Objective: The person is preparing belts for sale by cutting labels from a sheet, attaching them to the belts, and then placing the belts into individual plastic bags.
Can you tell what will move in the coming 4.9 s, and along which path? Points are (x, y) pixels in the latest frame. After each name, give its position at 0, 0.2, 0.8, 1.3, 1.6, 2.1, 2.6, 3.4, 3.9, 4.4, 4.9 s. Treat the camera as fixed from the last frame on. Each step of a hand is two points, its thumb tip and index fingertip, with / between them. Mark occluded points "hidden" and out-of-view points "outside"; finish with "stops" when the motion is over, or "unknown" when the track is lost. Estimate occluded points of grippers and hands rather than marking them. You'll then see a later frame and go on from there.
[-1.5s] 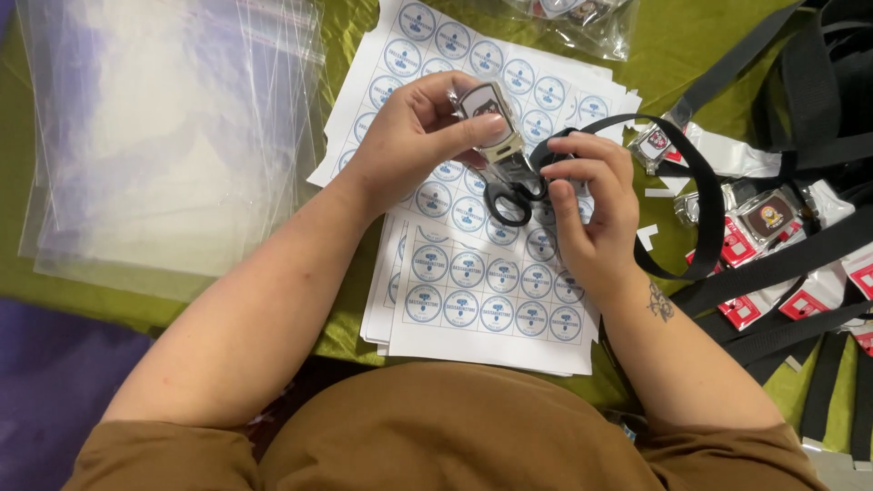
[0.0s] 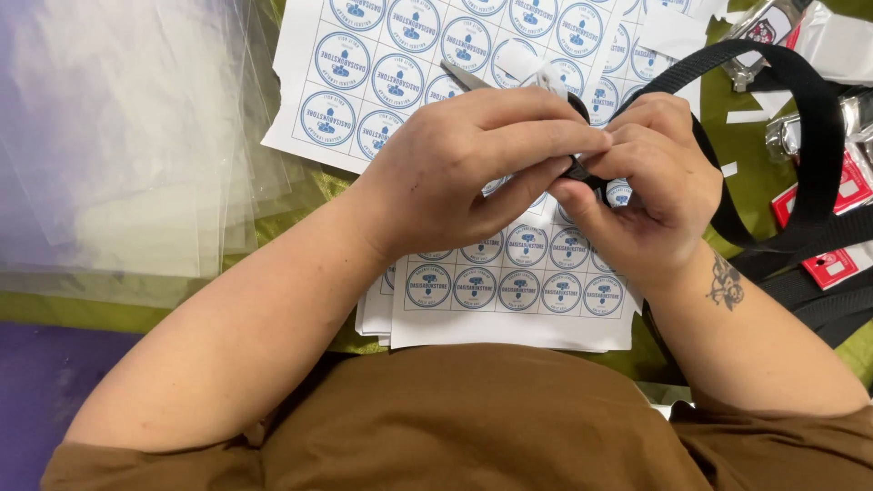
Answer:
black webbing belt with silver buckle: (668, 85) (672, 85) (556, 171) (558, 153) (600, 173) (567, 136) (555, 123) (593, 167) (582, 161) (591, 88) (604, 182)
left hand: (566, 157)/(598, 139) (567, 165)/(587, 159) (539, 127)/(499, 132) (542, 94)/(533, 120) (565, 149)/(551, 140) (534, 72)/(515, 121) (478, 16)/(487, 62) (584, 149)/(566, 120) (578, 141)/(568, 114) (487, 15)/(471, 62) (519, 73)/(470, 106)
right hand: (559, 183)/(594, 178) (557, 197)/(585, 185) (570, 185)/(578, 173) (589, 169)/(586, 166) (564, 167)/(570, 167) (581, 153)/(578, 148) (581, 146)/(582, 149) (565, 165)/(568, 167) (555, 161)/(563, 145) (650, 117)/(639, 52) (767, 50)/outside

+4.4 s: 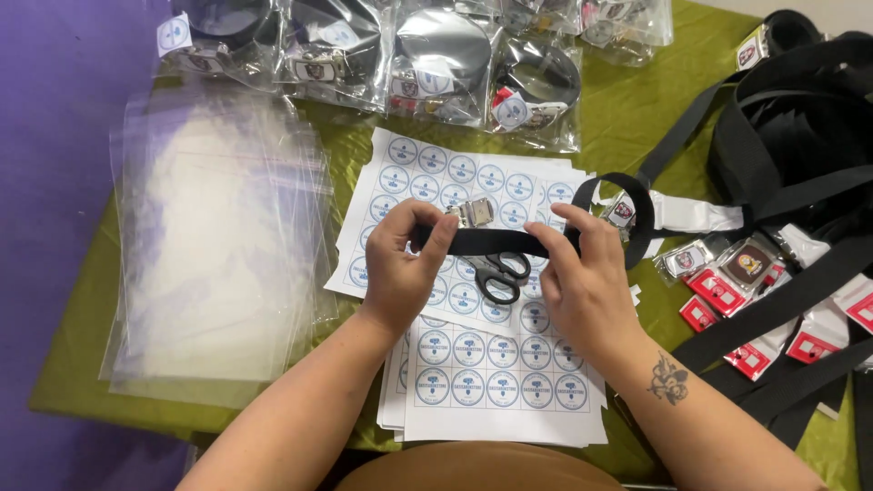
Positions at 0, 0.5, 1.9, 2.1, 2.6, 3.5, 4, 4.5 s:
black webbing belt with silver buckle: (511, 243) (523, 287) (487, 255) (506, 249) (514, 279) (510, 273) (512, 227) (501, 274)
left hand: (450, 215)/(446, 235) (469, 237)/(448, 255) (371, 183)/(395, 221) (422, 197)/(432, 229) (475, 244)/(500, 252) (489, 248)/(488, 256) (445, 206)/(450, 214) (498, 277)/(505, 266)
right hand: (557, 257)/(533, 225) (601, 220)/(601, 186) (528, 261)/(524, 275) (545, 263)/(537, 278) (537, 275)/(531, 281) (533, 270)/(530, 276) (587, 252)/(569, 264) (512, 281)/(516, 286)

